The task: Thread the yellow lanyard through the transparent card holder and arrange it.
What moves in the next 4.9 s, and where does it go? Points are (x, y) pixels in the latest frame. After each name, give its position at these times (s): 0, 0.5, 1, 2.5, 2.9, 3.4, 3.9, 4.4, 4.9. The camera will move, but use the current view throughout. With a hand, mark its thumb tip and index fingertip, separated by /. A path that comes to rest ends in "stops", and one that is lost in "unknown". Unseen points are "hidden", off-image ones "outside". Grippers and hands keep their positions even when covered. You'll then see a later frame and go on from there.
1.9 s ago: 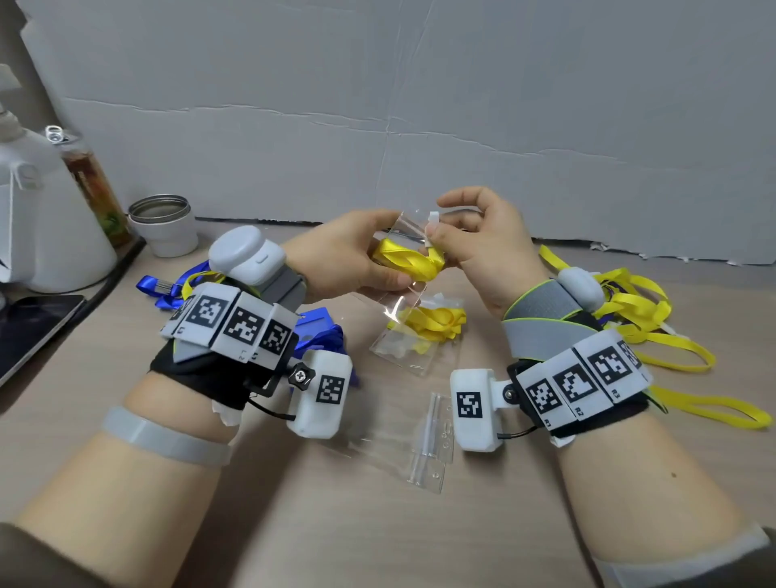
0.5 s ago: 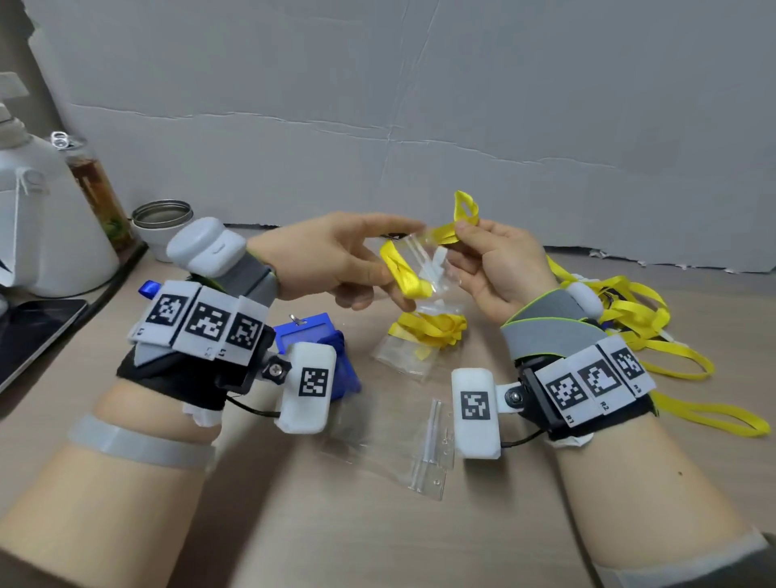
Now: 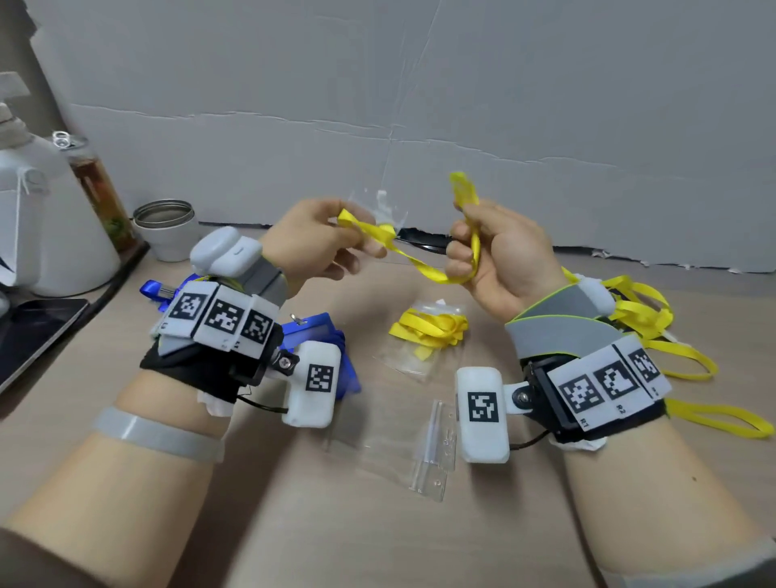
transparent card holder: (367, 228) (416, 262) (370, 254) (373, 266) (377, 273) (404, 278) (415, 288) (414, 300) (426, 301)
yellow lanyard: (436, 261) (416, 269) (442, 240) (416, 272) (428, 276) (433, 269) (429, 251) (430, 245) (428, 252)
left hand: (355, 241)/(372, 229) (393, 273)/(419, 248) (363, 259)/(378, 257) (388, 234)/(391, 217) (407, 263)/(416, 239) (406, 246)/(402, 245) (409, 253)/(405, 262) (412, 243)/(410, 254) (417, 243)/(419, 254)
right hand: (458, 213)/(454, 206) (413, 261)/(419, 270) (457, 213)/(448, 213) (419, 242)/(416, 263) (422, 229)/(421, 246) (434, 244)/(439, 246) (417, 234)/(417, 236) (416, 236)/(418, 246) (427, 245)/(436, 249)

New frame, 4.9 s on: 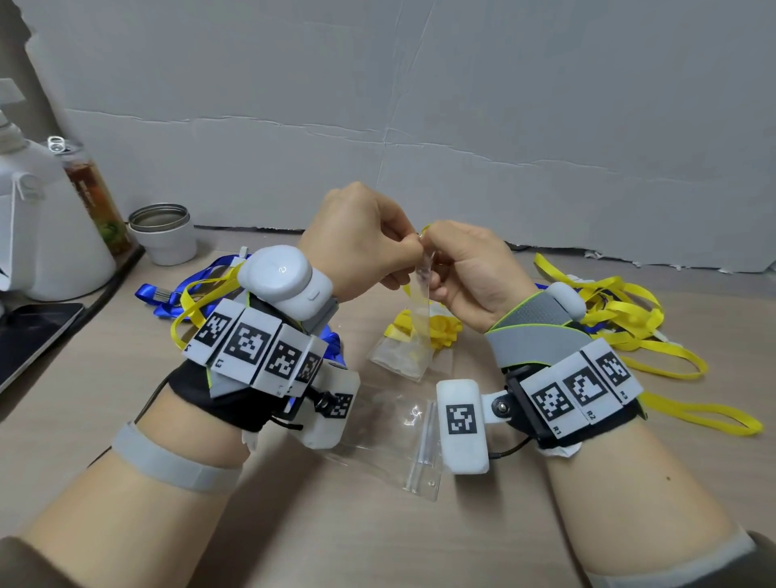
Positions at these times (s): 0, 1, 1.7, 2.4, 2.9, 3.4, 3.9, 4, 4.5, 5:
transparent card holder: (420, 303) (390, 241) (394, 236) (395, 240) (399, 209) (393, 355) (382, 421) stops
yellow lanyard: (422, 255) (412, 272) (409, 274) (403, 282) (407, 280) (418, 270) (425, 277) (426, 269) (409, 230) (374, 212)
left hand: (410, 246)/(413, 256) (395, 224)/(409, 225) (415, 233)/(429, 233) (410, 233)/(420, 237) (378, 198)/(377, 231) (387, 330)/(392, 337) (410, 322)/(382, 285) (427, 299)/(387, 252) (361, 202)/(384, 217) (344, 146)/(375, 161)
right hand: (421, 248)/(429, 251) (428, 258)/(430, 261) (409, 277)/(418, 280) (403, 279)/(407, 280) (399, 286)/(404, 286) (453, 259)/(424, 242) (454, 255)/(423, 252) (452, 251)/(423, 244) (466, 241)/(442, 224) (394, 295)/(373, 268)

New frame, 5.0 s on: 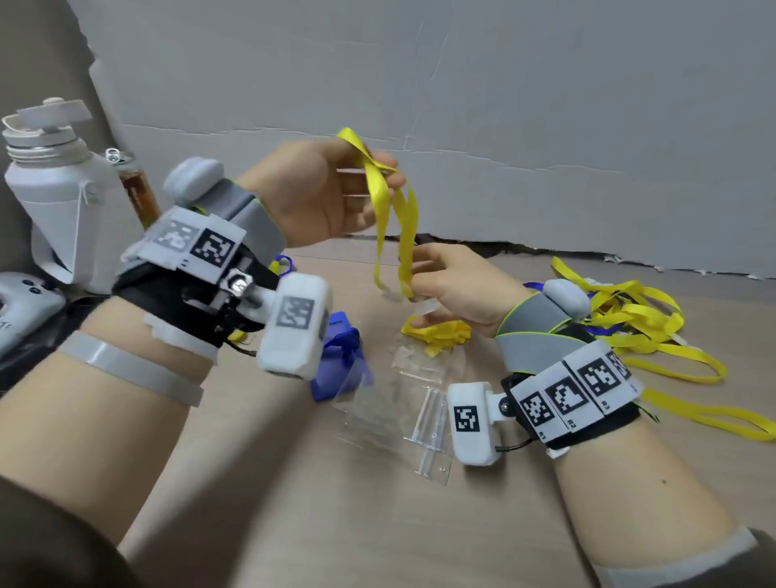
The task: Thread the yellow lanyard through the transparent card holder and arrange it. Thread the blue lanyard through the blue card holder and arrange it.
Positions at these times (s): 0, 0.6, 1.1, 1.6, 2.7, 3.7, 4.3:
yellow lanyard: (388, 212) (223, 207) (199, 299) (220, 281) stops
blue card holder: (341, 360) (341, 360) (310, 358) (333, 271) (407, 261) (397, 292) (386, 229)
blue lanyard: (343, 346) (343, 346) (311, 344) (335, 255) (417, 248) (444, 240) (426, 254)
left hand: (365, 155)/(393, 168) (228, 172)/(253, 176) (230, 257)/(243, 254) (257, 224)/(267, 220) (410, 254)/(421, 210) (404, 292)/(418, 284) (397, 226)/(401, 211)
right hand: (409, 293)/(390, 268) (344, 339)/(335, 326) (341, 336)/(339, 329) (370, 269)/(364, 268) (434, 261)/(431, 252) (491, 211)/(486, 212) (415, 273)/(412, 263)

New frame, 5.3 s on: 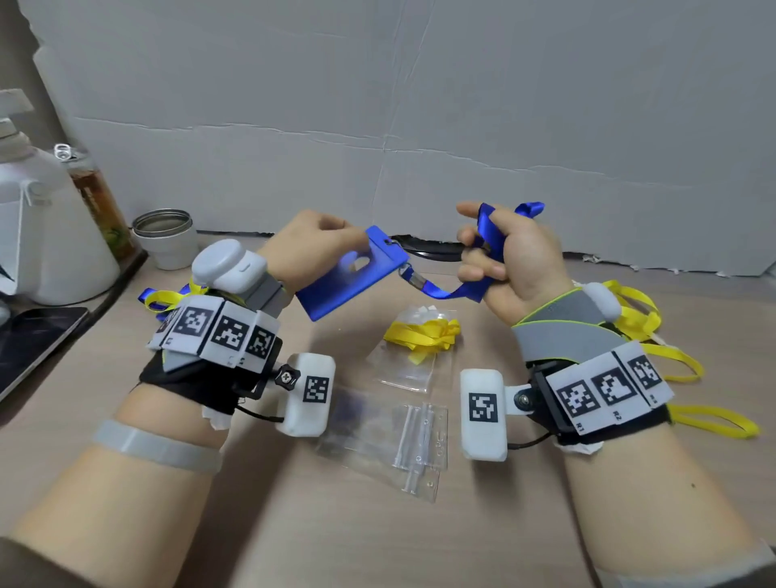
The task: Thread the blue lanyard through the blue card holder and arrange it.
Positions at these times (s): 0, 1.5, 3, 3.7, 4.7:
blue card holder: (352, 274) (358, 291) (357, 303) (351, 290) (373, 384)
blue lanyard: (479, 261) (462, 327) (462, 345) (465, 339) (475, 326)
left hand: (370, 243)/(359, 263) (378, 269)/(392, 256) (401, 278)/(401, 271) (385, 263)/(388, 255) (418, 342)/(431, 343)
right hand: (482, 224)/(461, 213) (414, 269)/(411, 275) (409, 270)/(406, 273) (420, 260)/(399, 263) (453, 244)/(444, 223)

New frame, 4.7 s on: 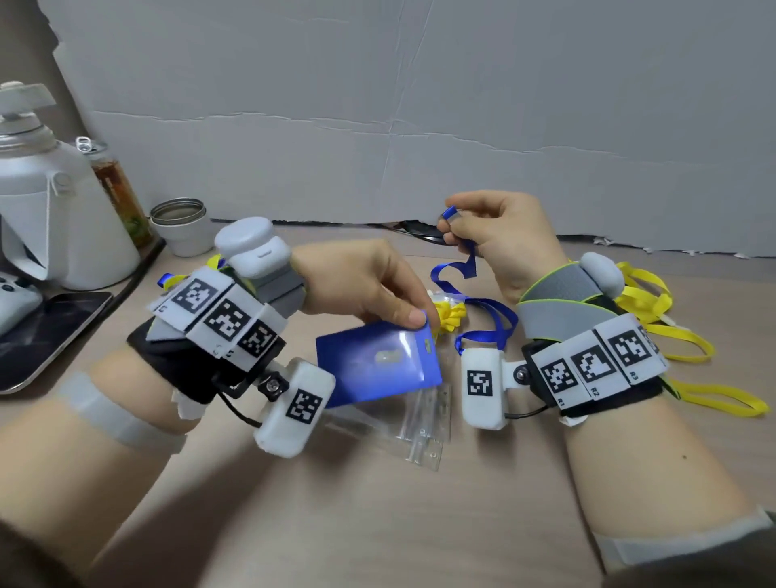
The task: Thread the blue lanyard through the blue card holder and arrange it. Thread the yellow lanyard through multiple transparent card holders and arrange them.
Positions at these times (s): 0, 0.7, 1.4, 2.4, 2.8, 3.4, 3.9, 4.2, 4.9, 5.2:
blue card holder: (378, 361) (398, 415) stops
blue lanyard: (473, 301) (475, 257) (474, 189) (231, 228) (238, 242) stops
transparent card holder: (413, 334) (413, 334) (413, 334) (413, 334) (414, 335) (413, 259) (410, 261) (412, 253) (395, 235) (398, 227)
yellow lanyard: (447, 314) (447, 314) (447, 314) (447, 314) (417, 317) (423, 241) (418, 240) (415, 238) (399, 220) (413, 214)
left hand: (421, 320)/(434, 322) (462, 271)/(439, 275) (421, 173)/(453, 150) (226, 203)/(246, 195) (235, 245)/(227, 243) (427, 222)/(428, 240) (421, 264)/(426, 248) (420, 261)/(426, 242) (390, 223)/(404, 231) (390, 208)/(408, 220)
right hand: (457, 226)/(448, 206) (473, 174)/(471, 151) (473, 212)/(466, 210) (401, 341)/(414, 294) (405, 327)/(415, 295) (416, 257)/(424, 219) (434, 228)/(436, 224) (441, 241)/(455, 220) (413, 243)/(415, 235) (444, 218)/(438, 219)

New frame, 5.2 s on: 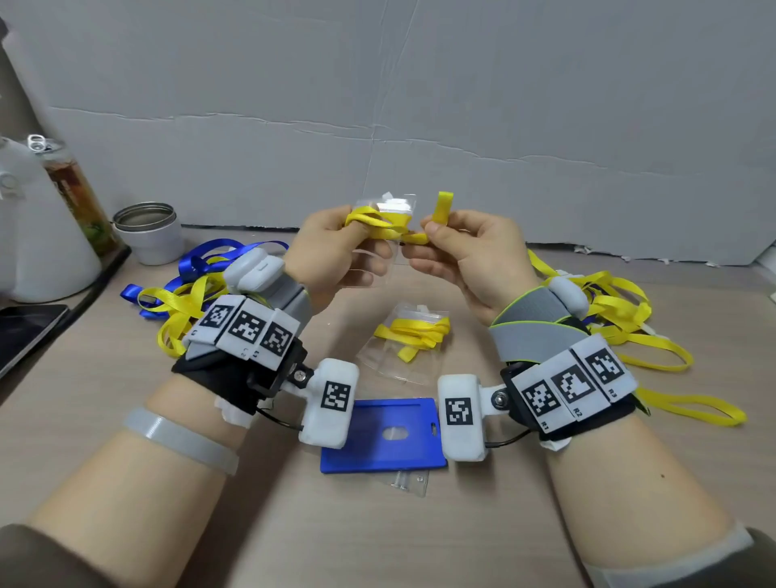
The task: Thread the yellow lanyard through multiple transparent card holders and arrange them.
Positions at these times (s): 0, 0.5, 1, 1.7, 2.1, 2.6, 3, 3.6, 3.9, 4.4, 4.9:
transparent card holder: (382, 236) (378, 318) (369, 242) (355, 285) (329, 261) (346, 274) (352, 273) (381, 243) (384, 253) (399, 281) (416, 288)
yellow lanyard: (398, 224) (430, 273) (402, 251) (436, 250) (436, 256) (443, 282) (432, 298) (436, 302) (426, 294) (427, 282) (431, 282)
left hand: (373, 217)/(392, 229) (390, 296)/(395, 294) (366, 230)/(383, 215) (362, 259)/(367, 249) (371, 225)/(365, 233) (387, 264)/(387, 252) (383, 259)/(386, 254) (397, 254)/(403, 227) (397, 257)/(402, 231) (410, 240)/(404, 241) (401, 243)/(404, 254)
right hand: (429, 227)/(423, 228) (463, 210)/(460, 210) (386, 288)/(386, 279) (445, 226)/(420, 213) (439, 237)/(419, 234) (438, 250)/(447, 246) (434, 245)/(441, 261) (420, 227)/(419, 239) (417, 223)/(419, 239) (424, 228)/(426, 238) (404, 230)/(408, 246)

